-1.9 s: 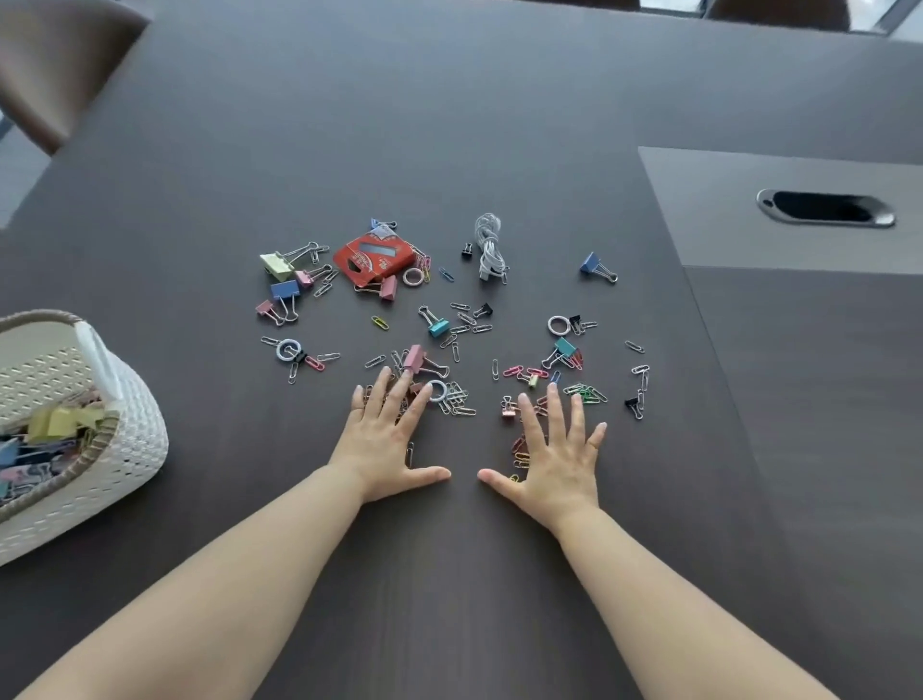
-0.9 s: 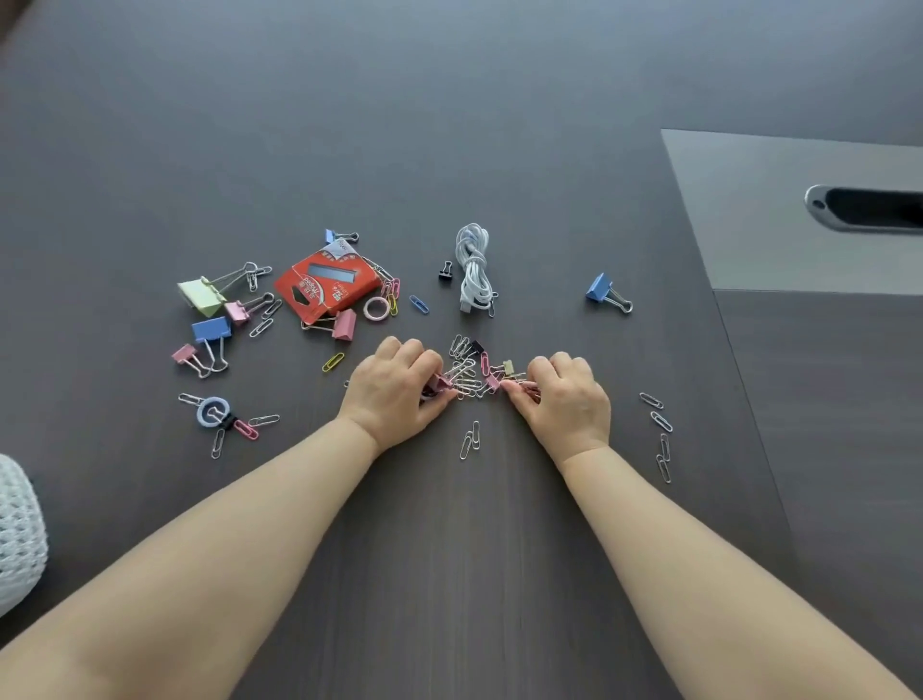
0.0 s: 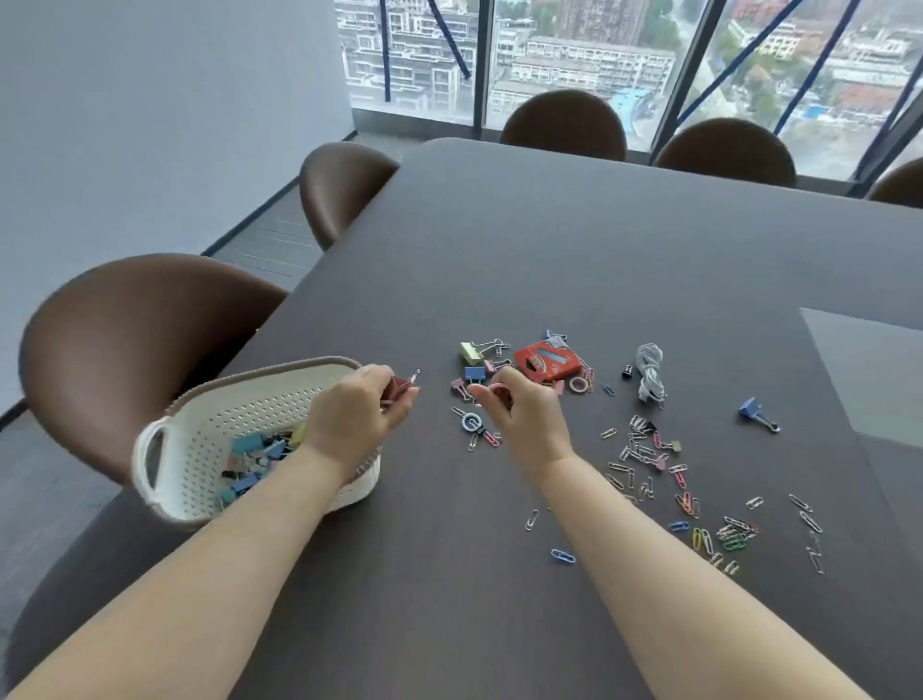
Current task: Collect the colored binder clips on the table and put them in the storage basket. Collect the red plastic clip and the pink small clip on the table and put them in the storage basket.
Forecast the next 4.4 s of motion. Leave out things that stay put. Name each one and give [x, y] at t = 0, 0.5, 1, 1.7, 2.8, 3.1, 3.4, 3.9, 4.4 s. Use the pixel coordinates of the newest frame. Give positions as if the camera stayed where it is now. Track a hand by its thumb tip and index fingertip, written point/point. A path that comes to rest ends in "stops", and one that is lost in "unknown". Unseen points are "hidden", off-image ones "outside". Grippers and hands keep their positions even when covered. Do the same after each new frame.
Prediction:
red cardboard packet: [548, 361] [548, 361] [548, 361] [548, 361] [548, 401] [564, 421] [563, 408] [369, 355] [317, 443]
pink binder clip: [558, 387] [558, 387] [558, 387] [558, 387] [554, 435] [565, 462] stops
pink binder clip: [397, 387] [271, 490] [271, 490] [271, 490] hidden hidden hidden hidden hidden
left hand: [415, 388]/[384, 403] [242, 408]/[242, 408] [246, 432]/[272, 420] [484, 432]/[492, 396] [492, 388]/[490, 369] [484, 397]/[484, 389] [483, 375]/[481, 362] [270, 388]/[261, 368] [238, 442]/[234, 399]
right hand: [471, 385]/[492, 399] [288, 380]/[293, 382] [320, 391]/[326, 395] [536, 455]/[549, 407] [551, 425]/[559, 379] [557, 439]/[578, 403] [554, 423]/[579, 390] [336, 380]/[369, 329] [300, 426]/[300, 393]

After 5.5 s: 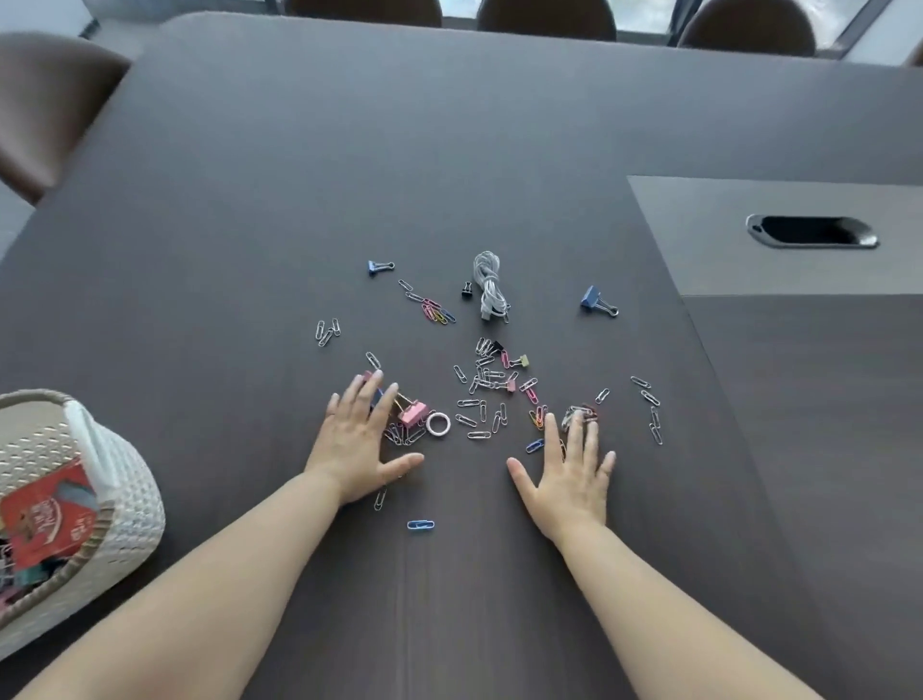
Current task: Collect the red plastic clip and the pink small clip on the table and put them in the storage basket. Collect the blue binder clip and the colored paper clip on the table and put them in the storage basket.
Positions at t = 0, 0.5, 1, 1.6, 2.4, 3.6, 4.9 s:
large blue binder clip: [375, 394] [402, 444] [469, 377] [446, 372] [415, 366] outside hidden
pink binder clip: [412, 413] [412, 413] [481, 402] [461, 395] [418, 385] outside hidden
pale pink ring: [437, 423] [437, 423] [490, 419] hidden hidden hidden outside
bunch of colored paper clips: [505, 387] [503, 392] [510, 403] [515, 400] [484, 372] [400, 396] [400, 396]
left hand: [424, 457]/[393, 381] [432, 542]/[429, 432] [509, 425]/[489, 355] [487, 389]/[461, 361] [438, 373]/[418, 351] outside [397, 467]/[354, 392]
right hand: [512, 455]/[555, 411] [496, 448]/[520, 402] [567, 460]/[646, 407] [510, 447]/[518, 352] [474, 362]/[494, 370] outside [491, 433]/[537, 379]

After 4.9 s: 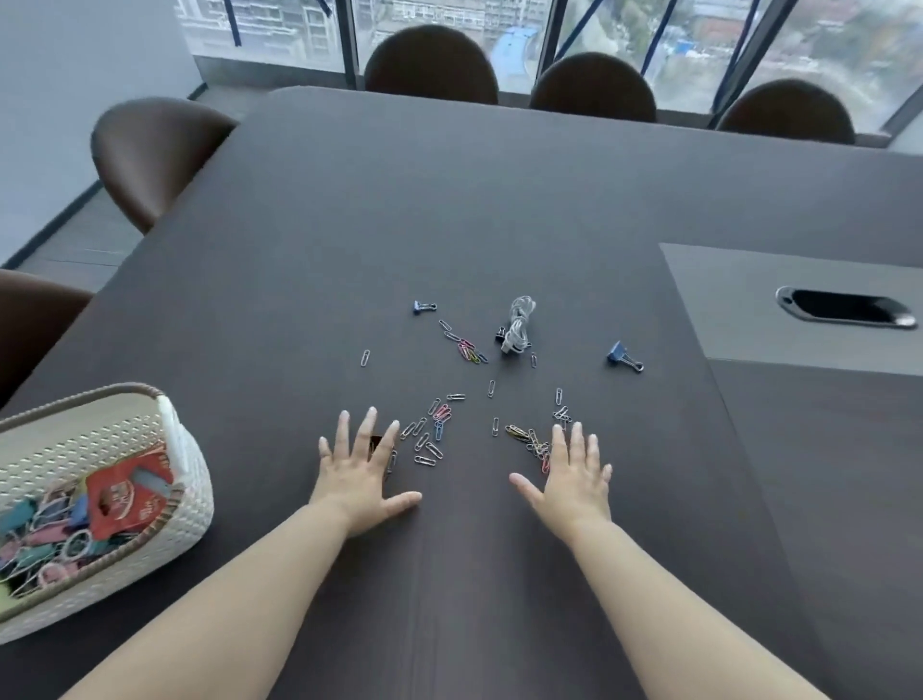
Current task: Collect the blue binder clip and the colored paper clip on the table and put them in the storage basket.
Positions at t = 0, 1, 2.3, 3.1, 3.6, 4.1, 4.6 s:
blue binder clip: [620, 355] [620, 355] [542, 395] [521, 408] [460, 399] [359, 384] hidden
bunch of colored paper clips: [433, 426] [468, 360] [500, 390] [490, 393] stops
left hand: [423, 490]/[391, 416] [467, 356]/[452, 308] [490, 434]/[487, 384] [484, 394]/[481, 379] [470, 421]/[454, 422] [252, 377]/[245, 385] outside
right hand: [512, 468]/[561, 423] [495, 372]/[520, 326] [529, 429]/[529, 396] [496, 404]/[508, 389] [515, 412]/[526, 428] [324, 372]/[350, 394] [10, 424]/[44, 437]

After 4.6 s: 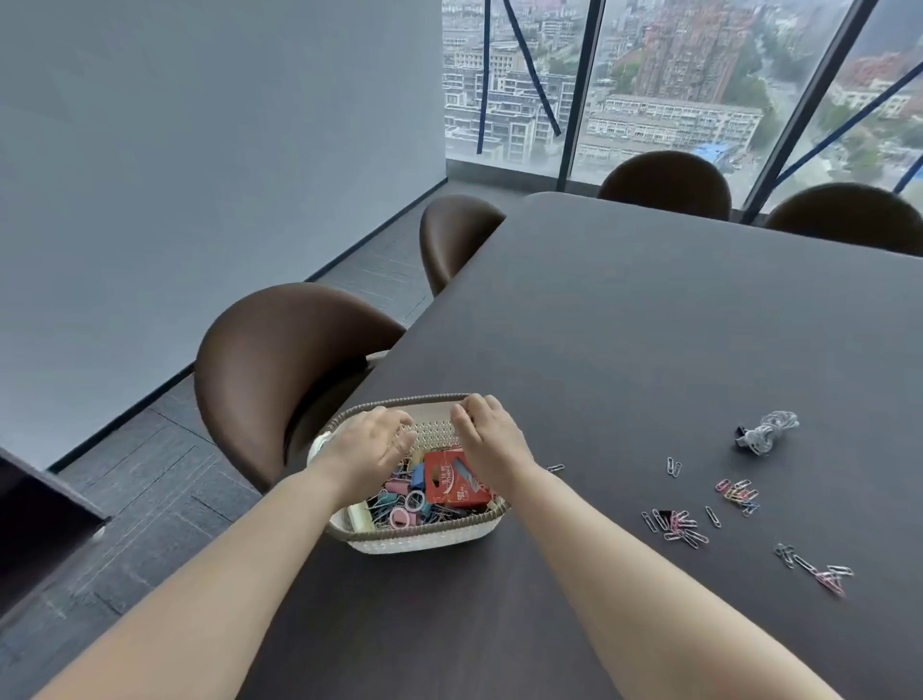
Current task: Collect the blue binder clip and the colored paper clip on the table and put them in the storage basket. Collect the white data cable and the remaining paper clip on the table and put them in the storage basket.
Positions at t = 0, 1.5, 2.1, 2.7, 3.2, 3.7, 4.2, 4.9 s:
coiled white data cable: [767, 432] [770, 426] [643, 414] [460, 439] [465, 476] stops
small black binder clip: [740, 432] [740, 432] [740, 432] [740, 432] [740, 432] [740, 432] [722, 427] hidden
bunch of colored paper clips: [738, 495] [738, 495] [675, 526] [625, 512] [638, 522] [646, 520] [653, 475] [653, 485]
left hand: [413, 428]/[412, 417] [769, 459]/[768, 452] [629, 390]/[648, 393] [417, 444]/[429, 442] [598, 555]/[605, 521] [642, 551]/[606, 460] [657, 470]/[644, 433] [645, 498]/[631, 472]
right hand: [456, 404]/[455, 418] [800, 539]/[819, 512] [660, 535]/[699, 492] [597, 534]/[623, 487] [631, 541]/[656, 489] [665, 529]/[721, 482] [688, 452]/[717, 415] [662, 489]/[665, 451]

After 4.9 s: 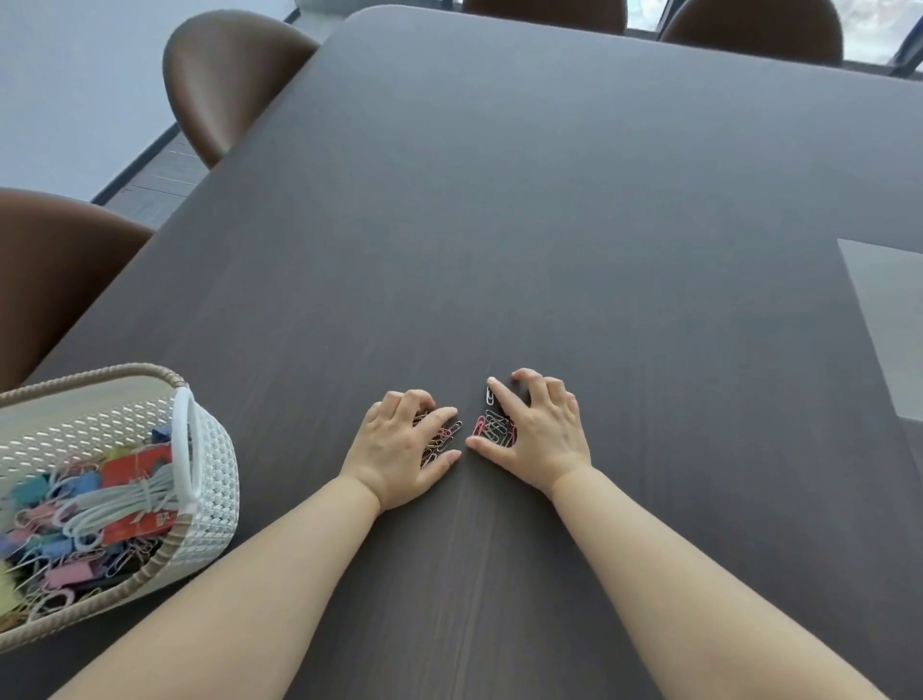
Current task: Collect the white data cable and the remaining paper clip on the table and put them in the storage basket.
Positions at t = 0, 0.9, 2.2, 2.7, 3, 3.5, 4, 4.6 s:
bunch of colored paper clips: [469, 430] [470, 439] [492, 459] [492, 459] [492, 459] [483, 429] [492, 468] [497, 461]
left hand: [455, 451]/[447, 413] [429, 465]/[407, 482] [77, 497]/[75, 477] [403, 535]/[393, 456] [408, 563]/[400, 455] [471, 439]/[468, 387] [453, 485]/[455, 421] [478, 450]/[447, 449]
right hand: [470, 441]/[490, 378] [482, 468]/[512, 461] [200, 465]/[202, 415] [539, 554]/[566, 499] [507, 529]/[578, 469] [489, 441]/[495, 378] [518, 495]/[555, 444] [511, 455]/[538, 475]

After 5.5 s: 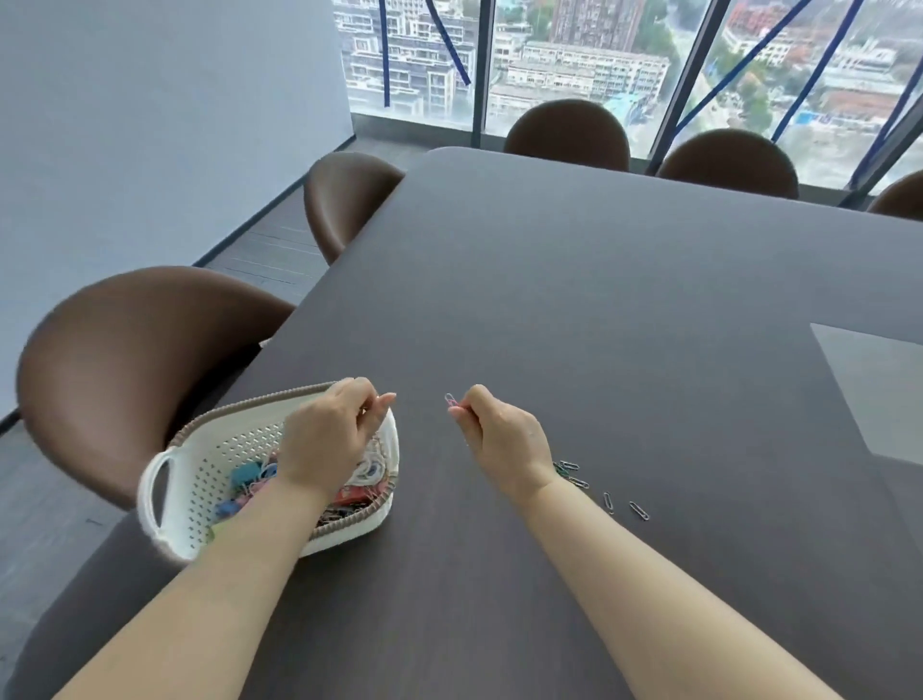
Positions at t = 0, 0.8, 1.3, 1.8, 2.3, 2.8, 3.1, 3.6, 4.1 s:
left hand: [392, 396]/[368, 416] [258, 470]/[260, 456] [503, 445]/[512, 436] [537, 477]/[530, 464] [547, 477]/[538, 475] [520, 470]/[522, 464] [514, 456]/[517, 457] [527, 469]/[516, 459] [529, 458]/[516, 465]
right hand: [451, 401]/[475, 420] [324, 446]/[327, 442] [567, 464]/[580, 429] [592, 508]/[611, 488] [593, 508]/[593, 508] [617, 500]/[613, 500] [638, 524]/[620, 514] [602, 513]/[603, 517] [599, 497]/[593, 492]

